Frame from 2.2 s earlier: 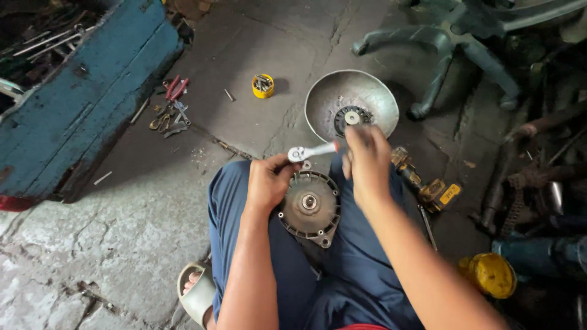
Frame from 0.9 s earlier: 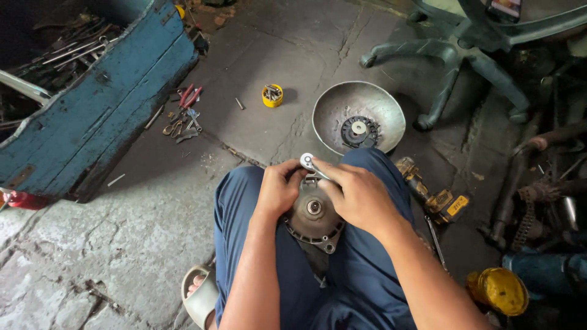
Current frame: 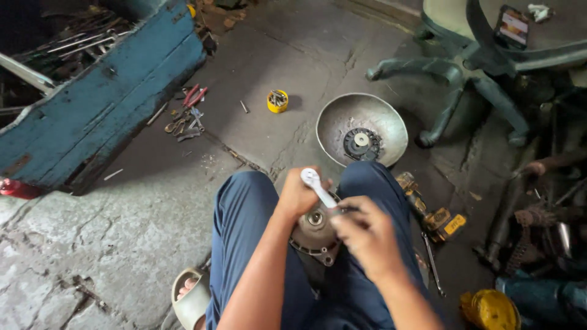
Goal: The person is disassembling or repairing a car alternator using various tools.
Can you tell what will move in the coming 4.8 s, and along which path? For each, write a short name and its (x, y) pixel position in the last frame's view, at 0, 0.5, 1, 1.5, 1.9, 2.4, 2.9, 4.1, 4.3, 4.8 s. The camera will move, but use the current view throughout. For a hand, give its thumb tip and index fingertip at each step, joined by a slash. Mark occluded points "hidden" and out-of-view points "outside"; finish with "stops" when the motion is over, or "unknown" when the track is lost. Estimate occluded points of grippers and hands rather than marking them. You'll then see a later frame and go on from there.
ratchet wrench with grey and red handle: (330, 204) (352, 174) (327, 208) (341, 164) (338, 201) (340, 176) (344, 189) (316, 209) (332, 201) (338, 200)
round metal alternator: (316, 225) (321, 223) (317, 228) (316, 226) (321, 229) (319, 225) (317, 224) (304, 221) (313, 223) (314, 224)
left hand: (327, 183)/(316, 185) (328, 184)/(321, 179) (322, 175)/(330, 158) (319, 181)/(323, 188) (321, 181)/(322, 186) (312, 179)/(319, 183) (312, 189)/(317, 182) (310, 184)/(314, 177) stops
right hand: (333, 217)/(337, 207) (363, 174)/(366, 173) (334, 232)/(341, 227) (368, 160)/(366, 158) (347, 212)/(354, 215) (364, 154)/(367, 168) (359, 190)/(352, 195) (319, 211)/(309, 225) (337, 203)/(326, 219) (338, 207)/(325, 227)

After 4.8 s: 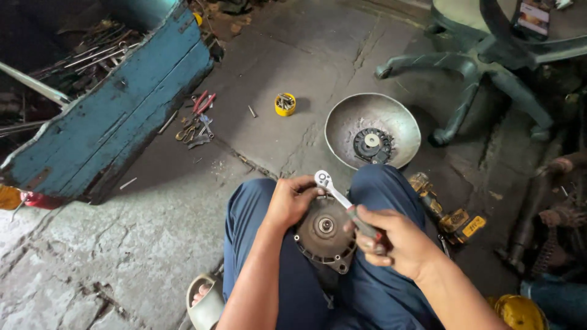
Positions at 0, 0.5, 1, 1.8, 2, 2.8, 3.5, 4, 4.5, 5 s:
ratchet wrench with grey and red handle: (349, 207) (329, 215) (304, 203) (351, 216) (305, 202) (302, 193) (320, 210) (290, 179) (312, 207) (343, 219)
round metal alternator: (325, 230) (316, 234) (335, 220) (331, 234) (340, 225) (344, 223) (340, 222) (329, 226) (338, 222) (331, 234)
left hand: (318, 191)/(322, 182) (316, 192)/(322, 185) (309, 190)/(318, 180) (320, 195)/(327, 186) (322, 199)/(328, 191) (268, 194)/(268, 184) (330, 192)/(332, 189) (318, 206)/(312, 196) (324, 193)/(326, 192) (327, 199)/(329, 193)
right hand: (348, 214)/(336, 234) (331, 220)/(318, 239) (305, 207)/(289, 217) (357, 226)/(343, 246) (299, 213)/(284, 223) (298, 194)/(281, 202) (316, 219)/(301, 230) (277, 186)/(259, 188) (298, 224)/(284, 234) (348, 235)/(340, 252)

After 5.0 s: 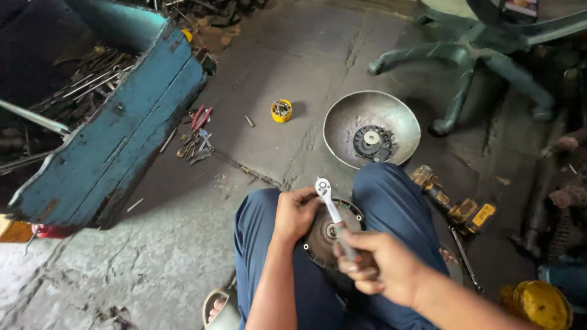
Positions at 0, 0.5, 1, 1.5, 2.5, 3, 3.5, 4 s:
ratchet wrench with grey and red handle: (337, 219) (277, 195) (308, 206) (333, 214) (319, 203) (337, 174) stops
round metal alternator: (327, 235) (327, 222) (342, 221) (323, 235) (346, 212) (332, 224) (335, 227) (337, 230)
left hand: (320, 199)/(322, 193) (317, 194)/(321, 188) (323, 194)/(326, 190) (317, 199)/(319, 188) (318, 193)/(322, 193) (317, 188)/(321, 185) (317, 180)/(321, 175) (316, 180)/(318, 179)
right hand: (343, 235)/(336, 253) (268, 198)/(254, 198) (297, 219)/(288, 229) (340, 212)/(332, 240) (326, 198)/(319, 219) (338, 180)/(358, 192) (336, 174)/(352, 193) (334, 176)/(353, 194)

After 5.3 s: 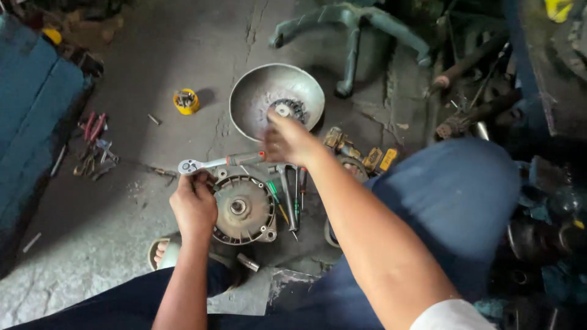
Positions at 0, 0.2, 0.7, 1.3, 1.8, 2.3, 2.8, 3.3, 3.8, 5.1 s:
ratchet wrench with grey and red handle: (225, 161) (235, 161) (232, 190) (239, 194) (242, 189) (242, 159) (242, 154) (253, 164) (249, 167) (250, 161)
round metal alternator: (240, 210) (245, 204) (243, 208) (247, 210) (246, 208) (237, 206) (239, 209) (238, 210) (230, 205) (247, 209)
thin metal T-handle socket wrench: (244, 170) (244, 170) (260, 154) (263, 158) (267, 155) (251, 153) stops
left hand: (199, 178)/(205, 174) (201, 178)/(207, 173) (206, 190)/(213, 182) (211, 191)/(221, 185) (210, 190)/(217, 183) (206, 176)/(209, 168) (202, 172)/(207, 162) (210, 176)/(215, 168) (207, 179)/(212, 176) (212, 176)/(213, 175)
right hand: (262, 126)/(255, 152) (278, 200)/(288, 187) (267, 197)/(282, 181) (270, 203)/(273, 200) (289, 185)/(292, 183) (303, 158)/(298, 155) (256, 81)/(256, 58) (250, 271)/(254, 270) (249, 284)/(248, 281) (270, 189)/(254, 213)

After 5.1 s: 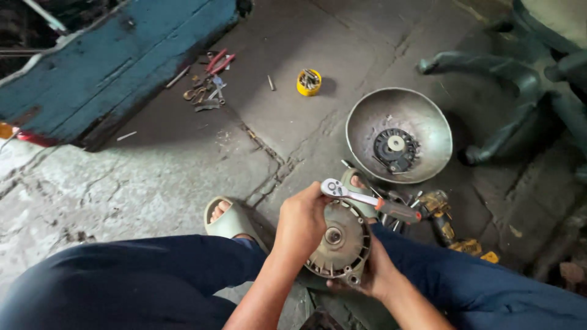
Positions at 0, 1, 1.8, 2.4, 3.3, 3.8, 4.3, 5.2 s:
ratchet wrench with grey and red handle: (374, 202) (341, 197) (326, 203) (330, 201) (333, 211) (332, 213) (336, 218) (340, 205)
round metal alternator: (335, 239) (325, 237) (318, 210) (318, 210) (318, 210) (318, 210) (322, 225) (324, 228)
left hand: (323, 194)/(325, 194) (322, 173)/(322, 168) (228, 202)/(223, 164) (234, 204)/(218, 170) (290, 210)/(287, 187) (263, 206)/(264, 189) (307, 164)/(317, 152) (326, 164)/(330, 188)
right hand: (359, 222)/(328, 237) (343, 223)/(350, 185) (323, 223)/(338, 190) (326, 221)/(335, 186) (329, 225)/(337, 191) (330, 222)/(336, 190) (333, 227)/(335, 196) (344, 209)/(349, 194)

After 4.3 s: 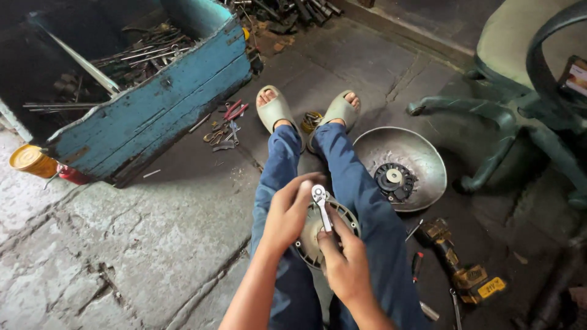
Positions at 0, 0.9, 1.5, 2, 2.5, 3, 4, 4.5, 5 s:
ratchet wrench with grey and red handle: (327, 225) (331, 216) (331, 219) (354, 202) (335, 227) (350, 183) (350, 182) (340, 221) (346, 178)
left hand: (303, 181)/(311, 174) (319, 183)/(324, 205) (315, 177)/(320, 195) (316, 189)/(315, 204) (317, 188)/(316, 203) (318, 190)/(317, 202) (319, 188)/(315, 201) (309, 189)/(311, 201) (313, 189)/(316, 201)
right hand: (325, 233)/(326, 207) (333, 216)/(337, 204) (328, 229)/(326, 219) (402, 185)/(374, 197) (359, 232)/(344, 229) (374, 160)/(359, 162) (373, 159)/(358, 164) (368, 220)/(341, 226) (368, 156)/(355, 159)

